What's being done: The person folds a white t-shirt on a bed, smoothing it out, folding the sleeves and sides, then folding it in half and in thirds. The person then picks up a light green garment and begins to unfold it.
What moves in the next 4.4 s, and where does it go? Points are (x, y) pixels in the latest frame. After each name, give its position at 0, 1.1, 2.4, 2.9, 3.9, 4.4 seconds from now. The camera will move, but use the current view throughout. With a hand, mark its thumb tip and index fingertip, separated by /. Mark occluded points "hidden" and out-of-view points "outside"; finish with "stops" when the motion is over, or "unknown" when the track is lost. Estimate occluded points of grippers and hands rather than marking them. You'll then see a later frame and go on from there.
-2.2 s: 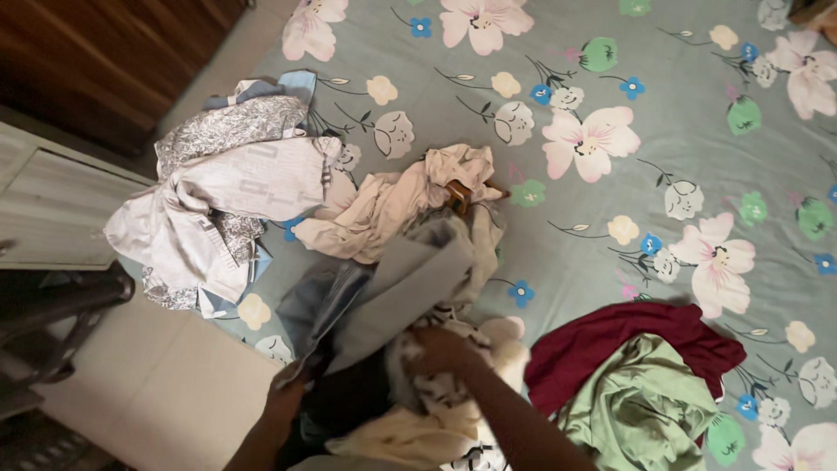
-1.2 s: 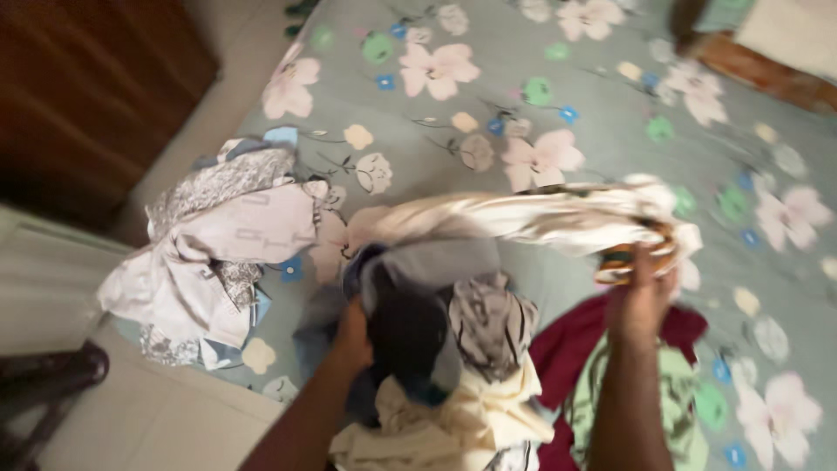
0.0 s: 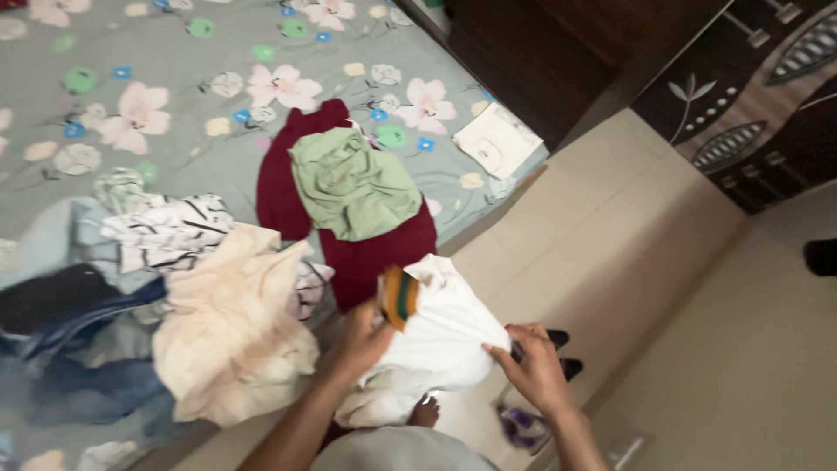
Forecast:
white t-shirt with striped cuffs: (425, 334) (528, 169) (596, 12) outside outside outside
left hand: (395, 317)/(393, 313) (473, 104)/(485, 105) (577, 22)/outside outside outside outside
right hand: (485, 344)/(495, 333) (607, 149)/(600, 164) outside outside outside outside

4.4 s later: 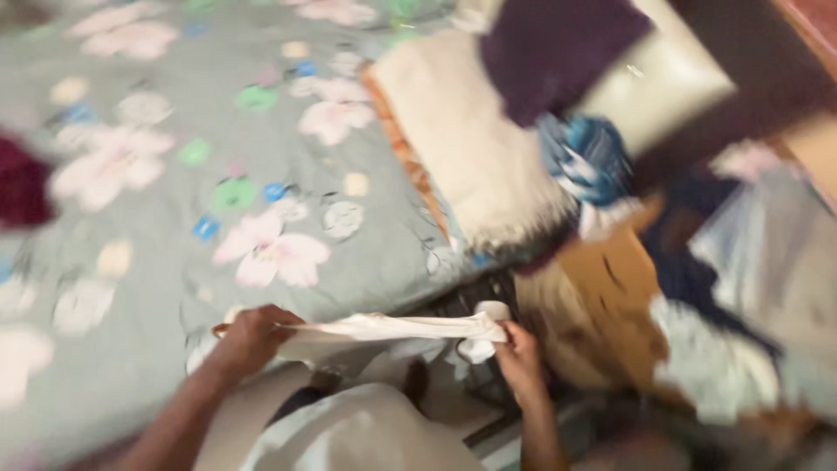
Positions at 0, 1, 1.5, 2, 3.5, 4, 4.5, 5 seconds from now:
white t-shirt with striped cuffs: (386, 335) outside outside outside outside (242, 368) (196, 265) (173, 210)
left hand: (291, 330)/(302, 321) outside outside outside outside outside outside outside
right hand: (499, 334)/(496, 318) (46, 436)/(62, 442) outside outside (234, 384)/(240, 369) (406, 255)/(415, 249) (359, 119)/(373, 141) (327, 84)/(345, 87)

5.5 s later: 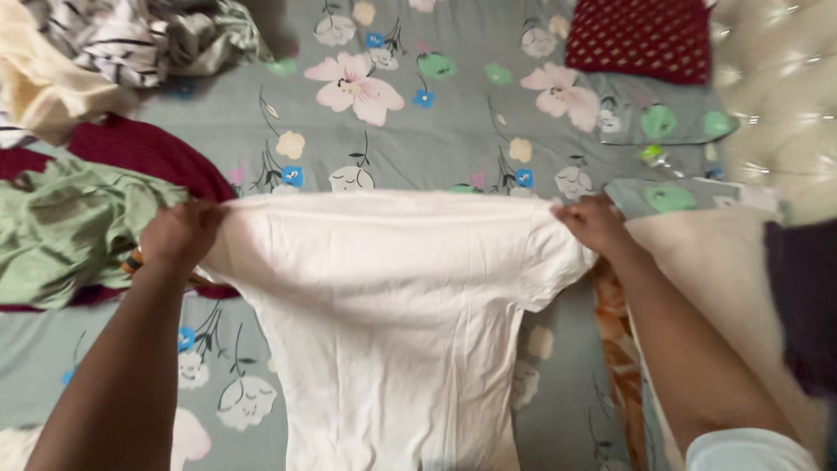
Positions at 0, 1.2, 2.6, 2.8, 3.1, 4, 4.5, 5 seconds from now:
white t-shirt with striped cuffs: (392, 321) (403, 290) (403, 350) (402, 347) (401, 346) (409, 349) (405, 354) (409, 330)
left hand: (220, 213)/(213, 215) (300, 409)/(302, 412) outside outside outside outside (283, 460)/(281, 449) (345, 293)/(354, 275)
right hand: (556, 214)/(566, 220) (519, 384)/(524, 390) (535, 457)/(545, 454) (543, 451)/(553, 450) (550, 450)/(556, 449) (560, 469)/(562, 467) (535, 403)/(534, 394) (533, 280)/(525, 287)

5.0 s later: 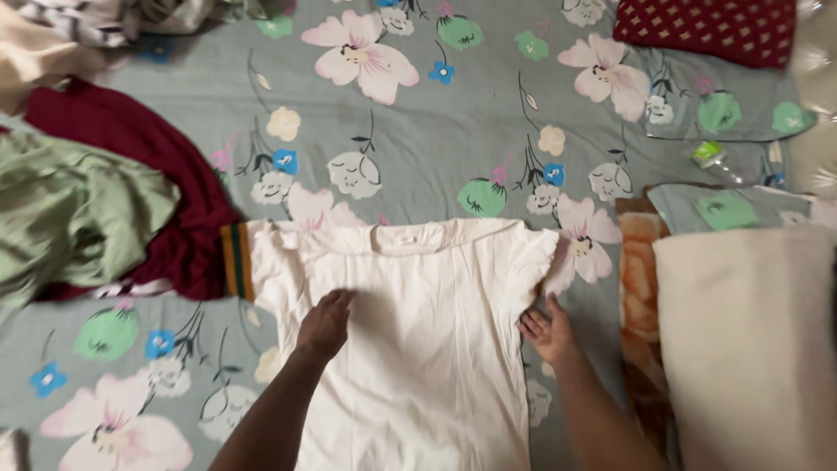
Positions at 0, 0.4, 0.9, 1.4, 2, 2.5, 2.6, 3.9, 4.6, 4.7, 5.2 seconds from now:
white t-shirt with striped cuffs: (412, 347) (420, 314) (414, 300) (416, 286) (415, 282) (428, 303) (427, 300) (415, 294) (414, 282) (417, 276) (416, 274)
maroon garment: (163, 183) (163, 183) (163, 183) (163, 183) (163, 183) (134, 184) (107, 181) (96, 255) stops
light green garment: (72, 216) (72, 216) (72, 216) (72, 216) (72, 216) (52, 212) (21, 208) hidden hidden hidden hidden
left hand: (342, 310)/(352, 290) (361, 234)/(358, 203) (340, 204)/(335, 193) (328, 186)/(318, 184) (301, 187)/(275, 184) (173, 255)/(161, 243) (141, 252)/(127, 245) (253, 270)/(228, 260) (341, 185)/(338, 166) (334, 168)/(330, 164) (373, 258)/(361, 232)
right hand: (554, 299)/(543, 303) (588, 274)/(598, 269) (495, 196)/(500, 193) (505, 176)/(515, 173) (513, 189)/(533, 188) (569, 241)/(583, 245) (568, 237)/(581, 243) (572, 247)/(594, 241) (495, 183)/(504, 176) (502, 173)/(506, 172) (455, 247)/(465, 223)

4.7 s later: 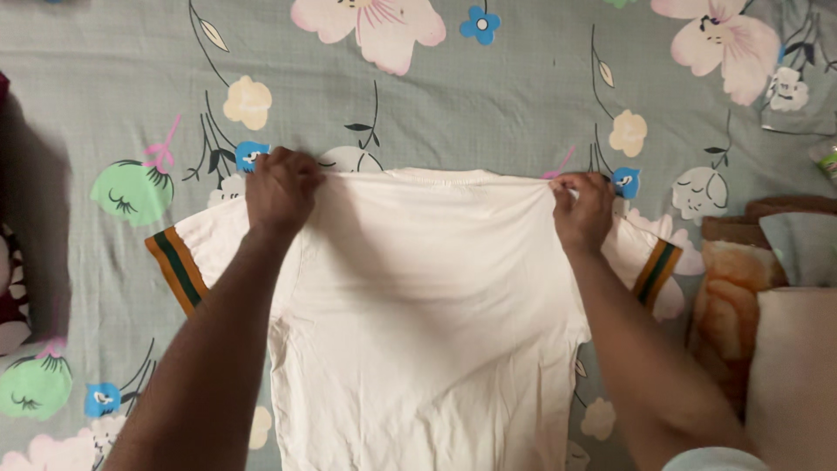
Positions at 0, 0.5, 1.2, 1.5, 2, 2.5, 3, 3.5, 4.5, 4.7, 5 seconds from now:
white t-shirt with striped cuffs: (429, 321) (427, 319) (422, 329) (423, 347) (419, 372) (420, 357) (423, 374) (431, 351) (413, 379) (402, 386) (418, 389)
left hand: (316, 175)/(312, 169) (371, 304)/(355, 267) (367, 349)/(343, 310) (363, 361)/(340, 322) outside outside outside outside outside outside outside
right hand: (554, 185)/(561, 186) (483, 292)/(500, 261) (479, 336)/(509, 303) (478, 348)/(511, 316) outside/(566, 470) outside outside outside (429, 318)/(441, 313) (442, 311)/(450, 309) (468, 300)/(478, 304)

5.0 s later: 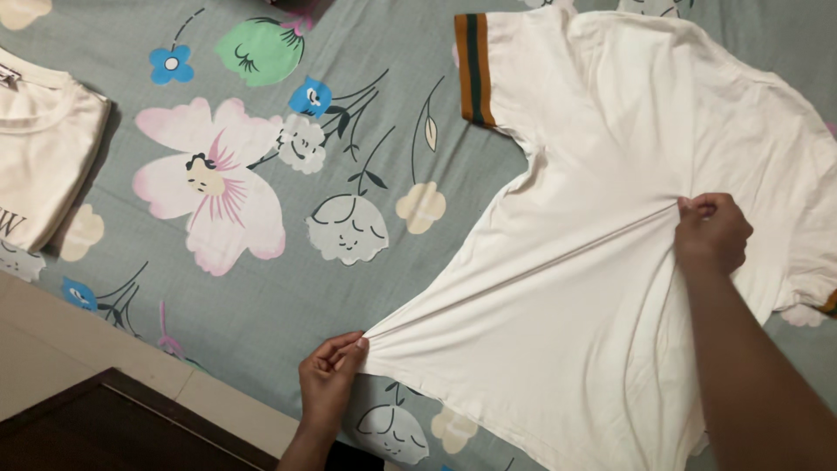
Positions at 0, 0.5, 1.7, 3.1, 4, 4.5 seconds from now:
white t-shirt with striped cuffs: (615, 249) (629, 252) (605, 241) (563, 249) (554, 253) (587, 275)
left hand: (361, 345)/(361, 336) (371, 350)/(367, 336) (366, 348)/(365, 332) outside outside (444, 365)/(423, 338)
right hand: (680, 204)/(692, 211) (569, 146)/(586, 116) (504, 383)/(535, 355) (827, 285)/outside (752, 336)/(760, 344) (679, 420)/(656, 425)

